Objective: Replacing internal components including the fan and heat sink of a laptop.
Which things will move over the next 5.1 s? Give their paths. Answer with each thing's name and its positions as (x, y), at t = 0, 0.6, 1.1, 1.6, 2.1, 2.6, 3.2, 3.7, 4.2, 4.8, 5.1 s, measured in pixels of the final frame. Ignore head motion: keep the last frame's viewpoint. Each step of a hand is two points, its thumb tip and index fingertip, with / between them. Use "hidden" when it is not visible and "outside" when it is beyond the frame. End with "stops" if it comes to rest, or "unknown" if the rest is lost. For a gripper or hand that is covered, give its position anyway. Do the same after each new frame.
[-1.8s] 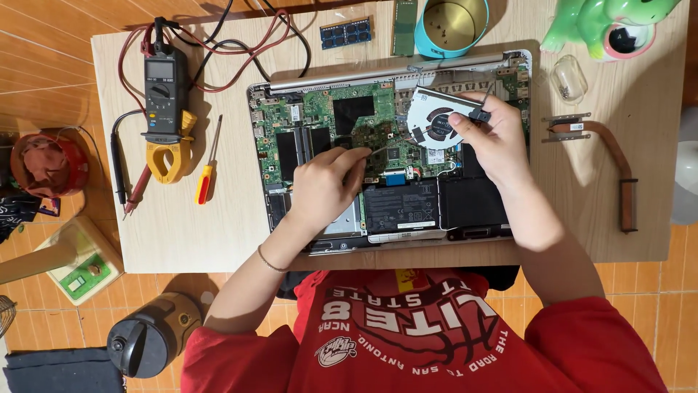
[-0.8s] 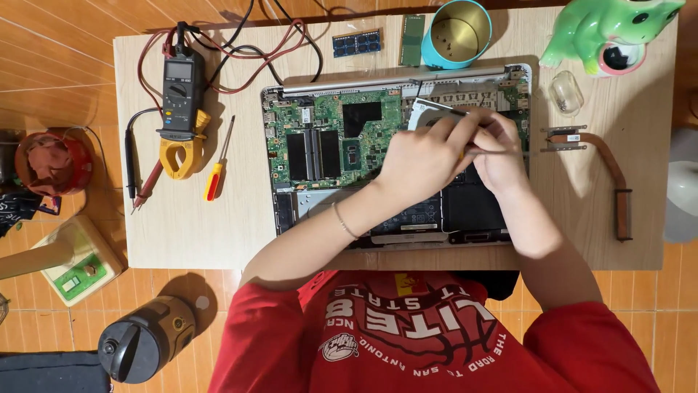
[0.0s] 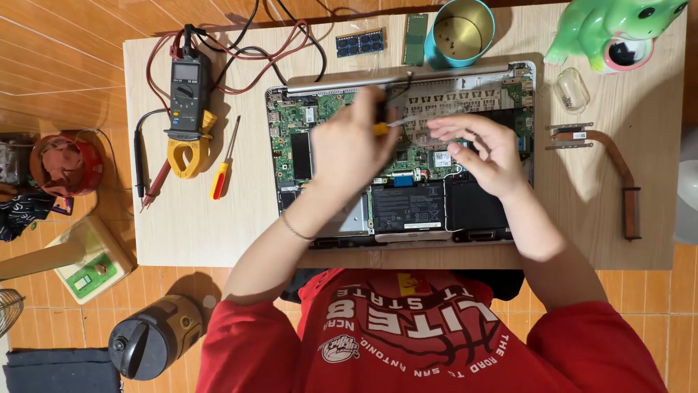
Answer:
silver laptop cooling fan: (384, 107) (367, 125) (362, 117) stops
yellow-handled screwdriver: (393, 124) (331, 115) (257, 147) (270, 174) (267, 165) (262, 170) (262, 177) (246, 188) (245, 181) (248, 176) (253, 176)
teal metal cup: (460, 34) (460, 34) (460, 34) (460, 34) (460, 34) (460, 34) (477, 26) stops
opened laptop: (402, 158) (402, 158) (402, 158) (403, 168) (400, 173) (394, 161) (394, 166) (393, 155) stops
left hand: (397, 124)/(378, 93) (343, 109)/(331, 106) (264, 145)/(261, 142) (277, 169)/(270, 158) (273, 161)/(268, 151) (268, 171)/(264, 158) (271, 176)/(267, 163) (259, 181)/(256, 170) (258, 178)/(258, 167) stops
right hand: (448, 147)/(441, 121) (419, 175)/(411, 145) (572, 156)/(582, 127) (536, 193)/(537, 172) (542, 202)/(531, 181) (470, 63)/outside (456, 57)/outside (499, 193)/(542, 146) (499, 198)/(531, 155) (456, 134)/(466, 104) (455, 142)/(463, 108)

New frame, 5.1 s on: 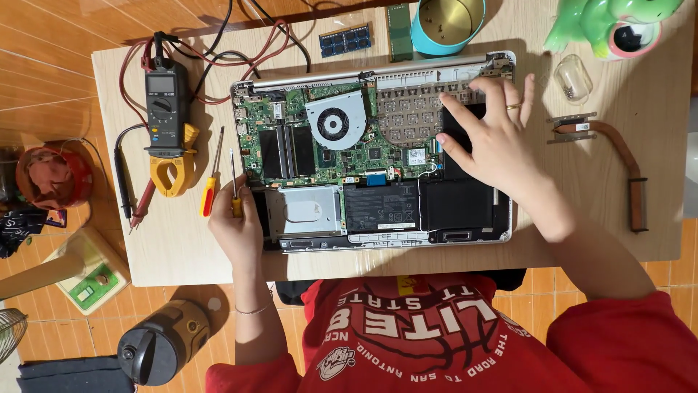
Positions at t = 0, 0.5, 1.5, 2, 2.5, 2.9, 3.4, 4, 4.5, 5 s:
yellow-handled screwdriver: (234, 190) (283, 180) (390, 158) hidden hidden hidden (402, 155) (194, 190) (216, 164) (216, 164)
left hand: (244, 188)/(243, 177) (348, 187)/(361, 153) (386, 176)/(399, 136) (388, 148)/(397, 115) (416, 101)/(423, 89) (415, 103)/(424, 88) (389, 171)/(395, 150) (193, 210)/(182, 201) (212, 195)/(202, 184) (211, 200)/(194, 179)
right hand: (439, 138)/(444, 101) (438, 144)/(447, 95) (440, 142)/(450, 98) (448, 128)/(471, 82) (462, 112)/(500, 72) (499, 92)/(531, 47) (503, 99)/(500, 79) (513, 93)/(507, 86) (518, 101)/(512, 90) (506, 100)/(500, 87)

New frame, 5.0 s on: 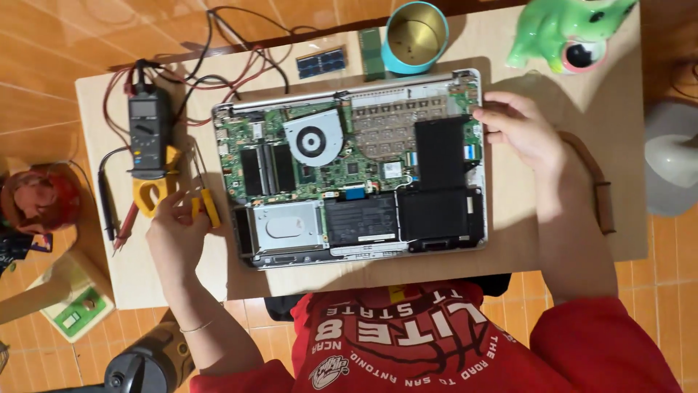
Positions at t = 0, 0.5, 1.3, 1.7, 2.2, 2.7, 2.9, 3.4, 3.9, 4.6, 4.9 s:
red and yellow screwdriver: (194, 201) (205, 179) (448, 85) hidden hidden hidden hidden hidden hidden hidden hidden
left hand: (201, 213)/(184, 193) (209, 183)/(202, 167) (442, 104)/(456, 93) (484, 124)/(488, 112) (497, 111)/(525, 89) (496, 90)/(504, 81) (504, 116)/(533, 85) (507, 107)/(523, 78) (512, 99)/(521, 91) (506, 83)/(505, 83) (510, 88)/(511, 87)
right hand: (481, 113)/(475, 101) (479, 113)/(472, 99) (473, 116)/(466, 104) (479, 112)/(476, 102) (501, 96)/(492, 90) (488, 78)/(478, 74) (479, 65)/(468, 62) (461, 65)/(451, 61) (490, 42)/(479, 39) (505, 93)/(497, 90) (502, 93)/(493, 90)

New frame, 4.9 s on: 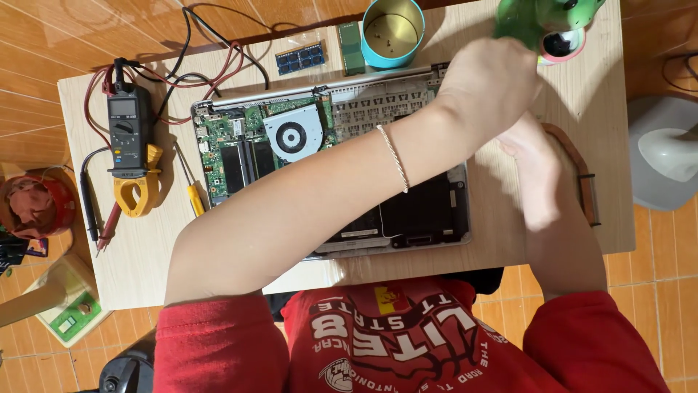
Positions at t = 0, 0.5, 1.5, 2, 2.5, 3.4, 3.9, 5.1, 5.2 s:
red and yellow screwdriver: hidden hidden hidden hidden (360, 61) (407, 193) (327, 254) hidden hidden
left hand: (496, 92)/(497, 90) (480, 90)/(478, 90) (468, 99)/(467, 96) (444, 103)/(428, 101) (353, 61)/(342, 60) (404, 204)/(400, 186) (321, 261)/(321, 244) (369, 297)/(378, 280) (377, 305)/(379, 296)
right hand: (493, 94)/(483, 90) (479, 102)/(472, 96) (459, 107)/(458, 97) (462, 112)/(459, 100) (465, 113)/(461, 98) (457, 117)/(453, 107) (477, 155)/(481, 135) (407, 260)/(407, 254) (409, 261)/(409, 252)

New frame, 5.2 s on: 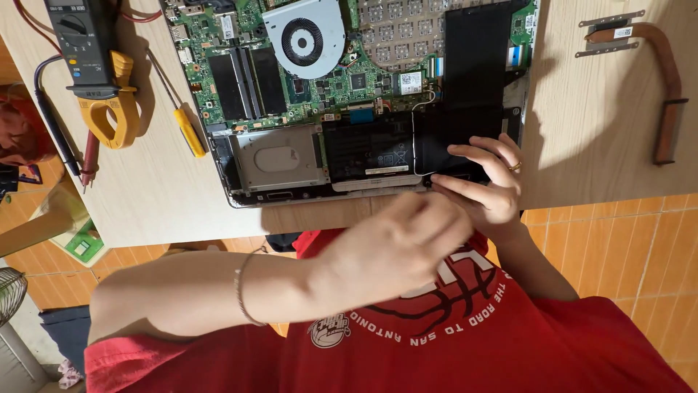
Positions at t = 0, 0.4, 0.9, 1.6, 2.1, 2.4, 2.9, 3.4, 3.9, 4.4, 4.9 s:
left hand: (403, 238)/(406, 228) (453, 188)/(484, 147) (441, 189)/(462, 171) (458, 184)/(511, 155) (427, 217)/(437, 204) (440, 196)/(437, 190) (434, 198)/(429, 184) (432, 216)/(444, 198) (425, 203)/(418, 192) (420, 217)/(441, 196) (400, 190)/(400, 183)
right hand: (435, 187)/(437, 178) (436, 180)/(442, 171) (448, 184)/(446, 176) (490, 170)/(465, 143) (456, 168)/(460, 159) (448, 175)/(453, 159) (446, 184)/(452, 169) (451, 178)/(454, 171) (447, 181)/(448, 170) (456, 175)/(453, 165) (440, 184)/(447, 171)

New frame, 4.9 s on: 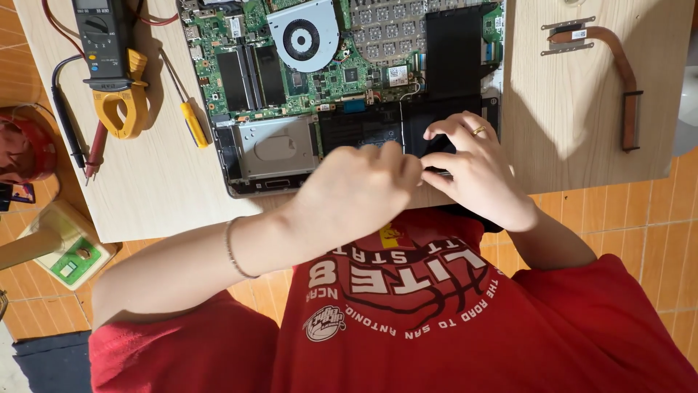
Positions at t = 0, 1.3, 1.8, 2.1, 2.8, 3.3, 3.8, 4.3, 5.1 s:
red and yellow screwdriver: hidden (243, 43) (242, 40) (271, 62) (317, 133) (344, 83) hidden hidden hidden
left hand: (385, 175)/(385, 168) (212, 41)/(233, 40) (206, 33)/(232, 35) (252, 71)/(264, 60) (306, 144)/(311, 128) (333, 98)/(334, 73) (371, 81)/(373, 70) (389, 65)/(391, 56) (382, 48)/(383, 45)
right hand: (423, 179)/(428, 166) outside (455, 52)/(458, 50) (452, 82)/(457, 83) (443, 62)/(445, 56) (428, 73)/(426, 65) (432, 73)/(410, 68) (432, 77)/(433, 72) (430, 75)/(417, 70)

